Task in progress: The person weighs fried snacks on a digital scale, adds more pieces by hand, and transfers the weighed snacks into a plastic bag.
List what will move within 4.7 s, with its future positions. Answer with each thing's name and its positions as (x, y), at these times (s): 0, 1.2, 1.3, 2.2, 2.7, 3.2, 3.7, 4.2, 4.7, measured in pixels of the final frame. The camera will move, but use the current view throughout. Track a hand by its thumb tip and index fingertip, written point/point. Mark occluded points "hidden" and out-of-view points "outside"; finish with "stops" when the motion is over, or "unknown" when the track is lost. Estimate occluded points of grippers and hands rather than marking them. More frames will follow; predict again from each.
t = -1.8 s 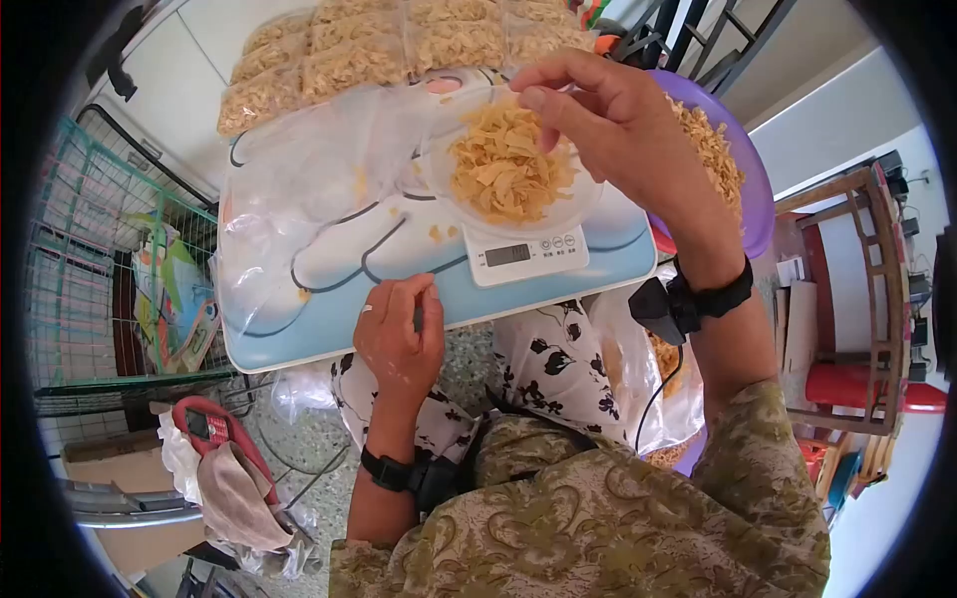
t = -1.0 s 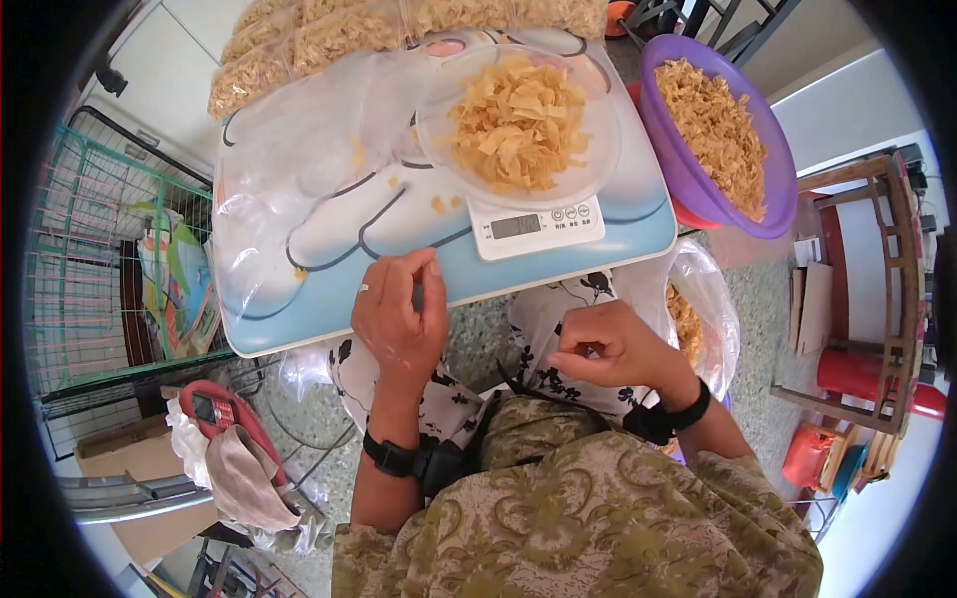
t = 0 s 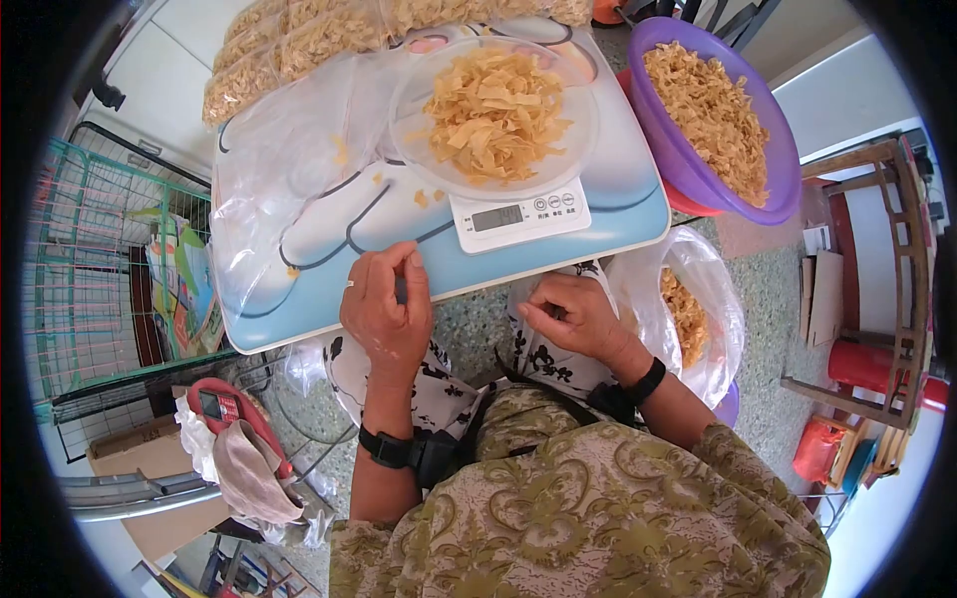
handful of fried snack strips: hidden hidden hidden (718, 259) (646, 62) (488, 96) hidden hidden hidden
right hand: (525, 309)/(540, 310) (667, 296)/(660, 291) (669, 303)/(666, 296) (748, 247)/(731, 240) (694, 20)/(655, 10) (508, 113)/(497, 68) (579, 255)/(589, 252) (524, 335)/(539, 334) (525, 335)/(538, 331)

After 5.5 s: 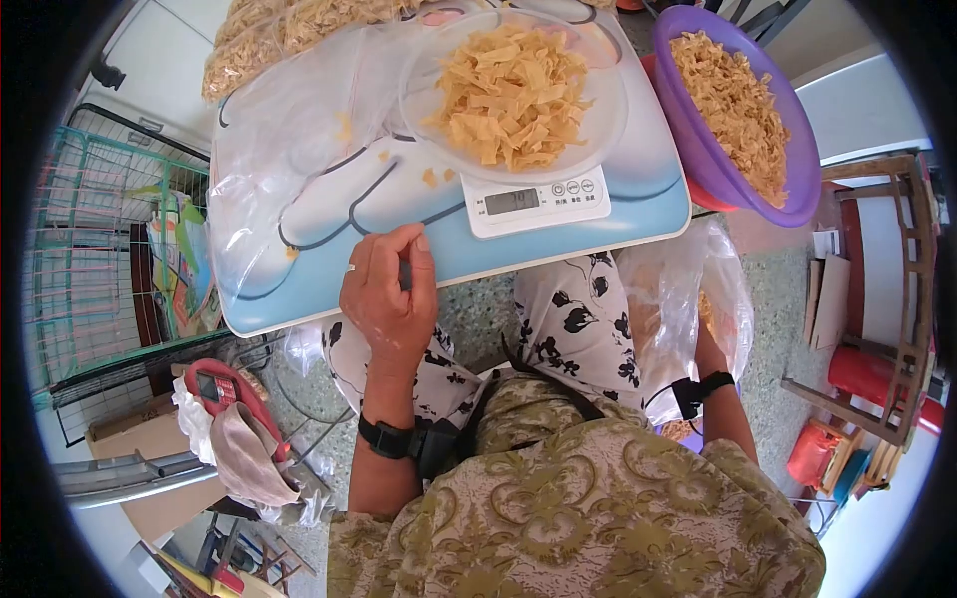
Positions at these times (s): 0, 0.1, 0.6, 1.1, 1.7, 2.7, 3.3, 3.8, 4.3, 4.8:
handful of fried snack strips: hidden hidden hidden hidden hidden (715, 119) (577, 82) hidden hidden hidden
right hand: (687, 313)/(680, 301) (676, 328)/(676, 308) (689, 299)/(685, 297) (694, 312)/(691, 305) (677, 314)/(669, 306) (737, 99)/(708, 72) (599, 86)/(594, 27) (678, 142)/(672, 142) (558, 317)/(570, 316) (647, 286)/(647, 292)

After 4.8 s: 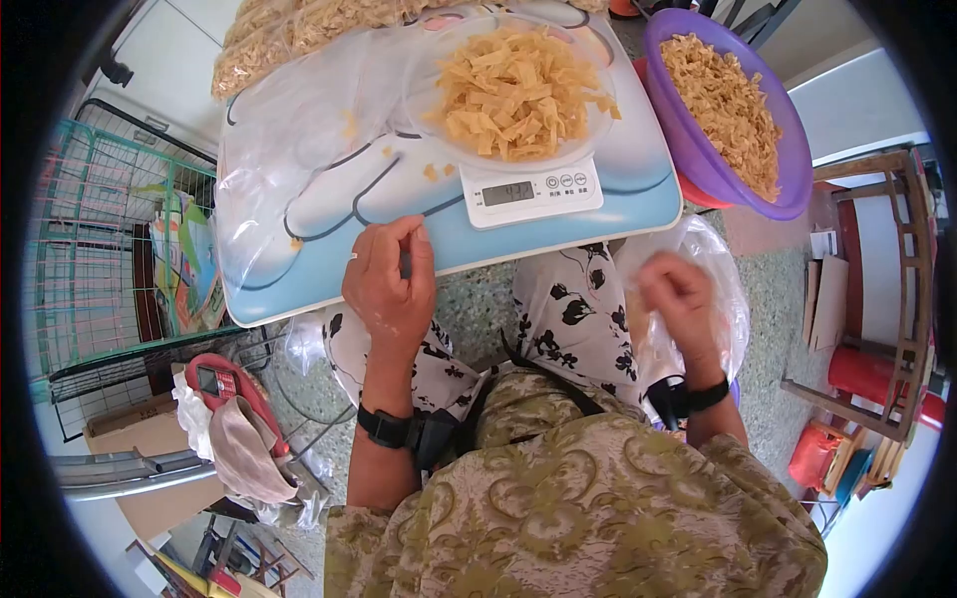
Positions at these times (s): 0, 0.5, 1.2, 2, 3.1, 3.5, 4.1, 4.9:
right hand: (641, 276)/(641, 282) (681, 323)/(684, 316) (687, 300)/(684, 292) (768, 175)/(749, 173) (578, 310)/(588, 308) (549, 307)/(566, 307) (628, 284)/(634, 289) (669, 301)/(666, 291)

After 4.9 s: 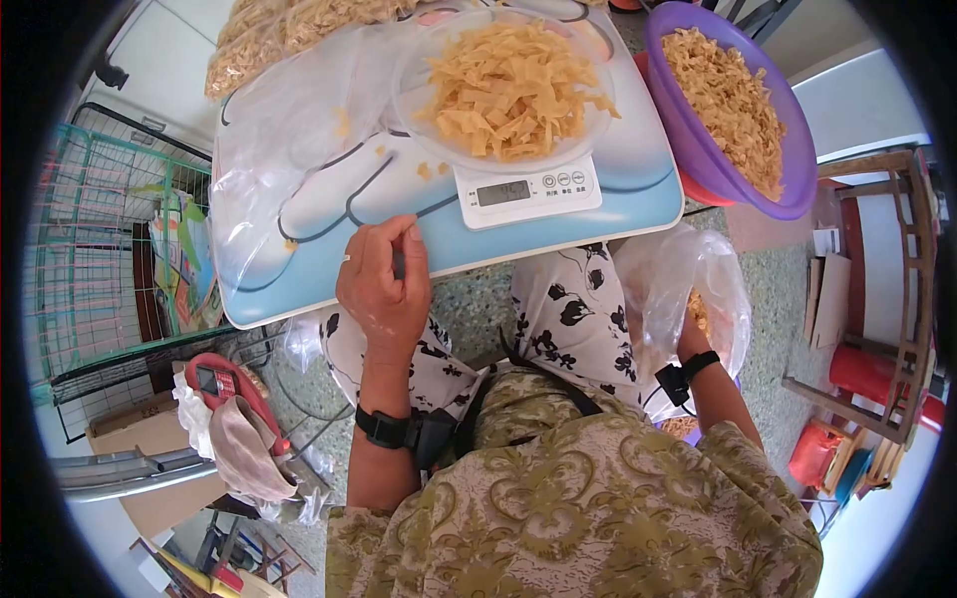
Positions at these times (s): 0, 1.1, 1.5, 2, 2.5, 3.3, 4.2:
handful of fried snack strips: hidden (762, 216) (726, 87) (529, 16) outside outside outside
left hand: (411, 224)/(408, 220) (426, 184)/(408, 153) (439, 193)/(422, 165) (453, 197)/(434, 169) stops
right hand: (670, 299)/(666, 289) (776, 217)/(773, 206) (759, 102)/(750, 76) (558, 19)/outside outside outside outside

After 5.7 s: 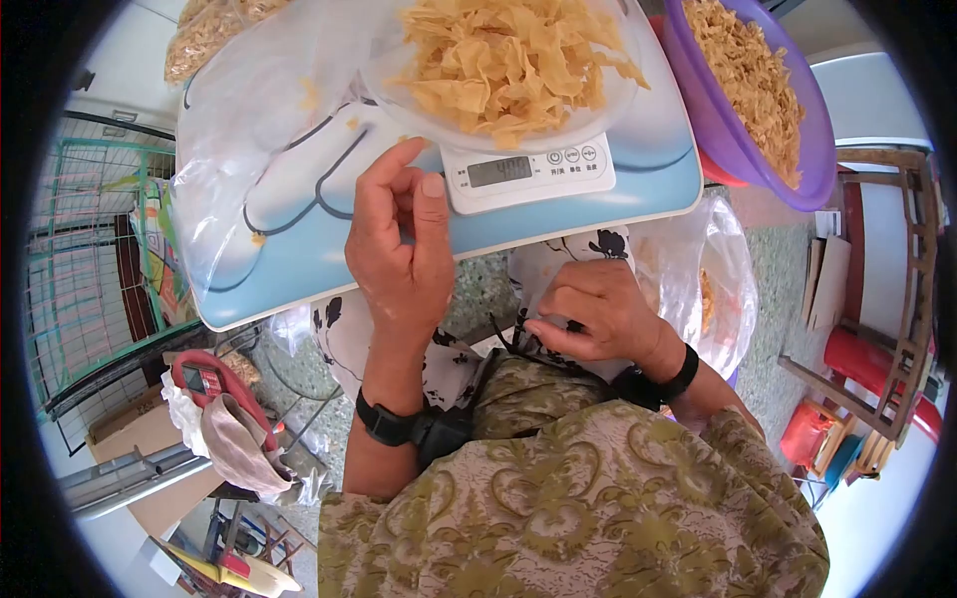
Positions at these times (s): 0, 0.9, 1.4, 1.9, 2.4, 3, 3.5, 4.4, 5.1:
left hand: (431, 174)/(414, 146) (429, 176)/(411, 148) (427, 177)/(412, 150) (412, 174)/(400, 147) (364, 134)/(366, 113) (402, 114)/(405, 103) (379, 124)/(390, 106) (398, 127)/(398, 109) (405, 130)/(400, 109)
right hand: (538, 323)/(563, 314) (536, 316)/(559, 308) (536, 312)/(557, 309) (536, 312)/(556, 308) (540, 302)/(560, 297) (540, 301)/(558, 295) (562, 307)/(577, 302) (551, 2)/outside (522, 15)/outside

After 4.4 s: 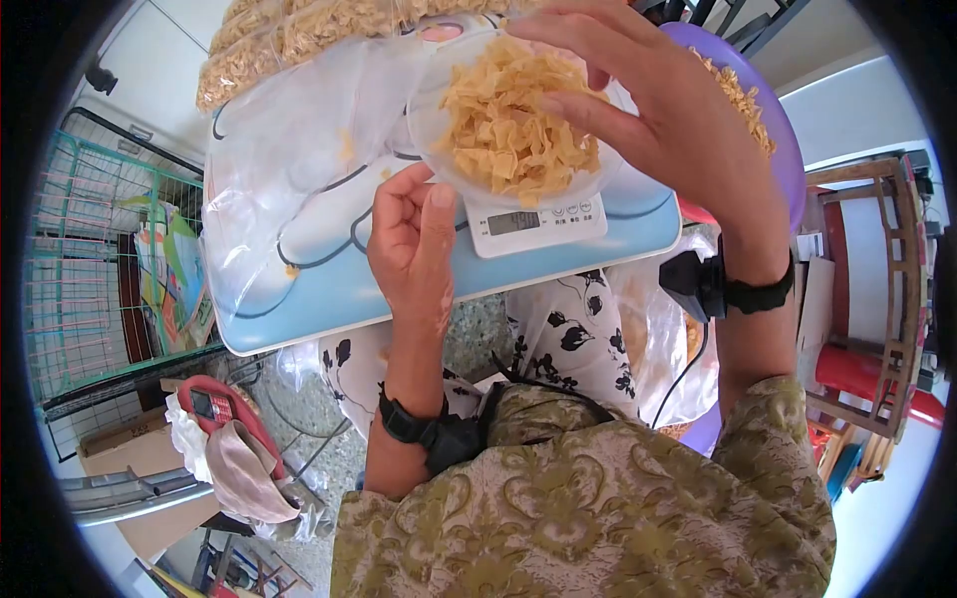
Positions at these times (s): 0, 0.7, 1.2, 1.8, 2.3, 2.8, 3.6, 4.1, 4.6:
pinch of fried snack strips: hidden (523, 90) (550, 82) (596, 71) (598, 74) (556, 97) (544, 72) hidden hidden
right hand: (566, 94)/(541, 40) (541, 98)/(520, 55) (549, 80)/(535, 63) (573, 58)/(572, 34) (582, 54)/(578, 38) (565, 95)/(552, 71) (636, 75)/(621, 33) (562, 129)/(543, 74) (555, 188)/(511, 108)

